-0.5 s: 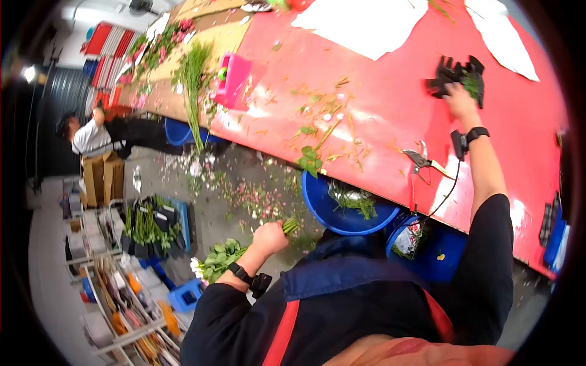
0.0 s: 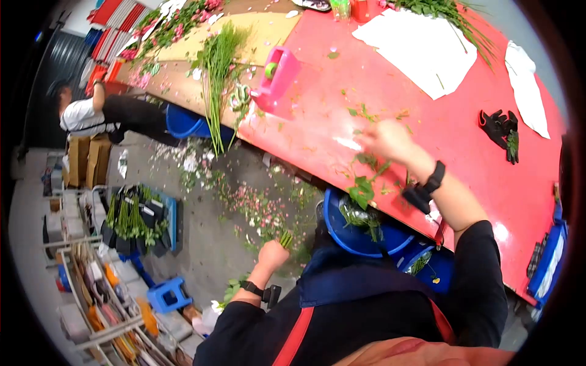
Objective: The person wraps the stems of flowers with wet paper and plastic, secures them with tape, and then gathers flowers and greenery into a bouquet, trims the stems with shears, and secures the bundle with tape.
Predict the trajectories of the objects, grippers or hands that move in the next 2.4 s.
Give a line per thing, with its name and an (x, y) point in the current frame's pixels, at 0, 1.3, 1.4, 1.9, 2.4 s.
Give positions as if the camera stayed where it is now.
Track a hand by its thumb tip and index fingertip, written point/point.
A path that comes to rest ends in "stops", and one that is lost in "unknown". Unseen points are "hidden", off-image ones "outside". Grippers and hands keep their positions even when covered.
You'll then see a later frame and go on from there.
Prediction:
bunch of leafy roses: (238, 286) (262, 171) (343, 151) (539, 212) (536, 220)
left hand: (285, 249)/(280, 245) (345, 224)/(342, 220) (392, 240)/(388, 239) (446, 241)/(461, 230) (291, 155)/(281, 146)
right hand: (363, 141)/(369, 140) (366, 265)/(394, 232) (386, 262)/(396, 249) (501, 264)/(500, 266) (508, 247)/(508, 249)

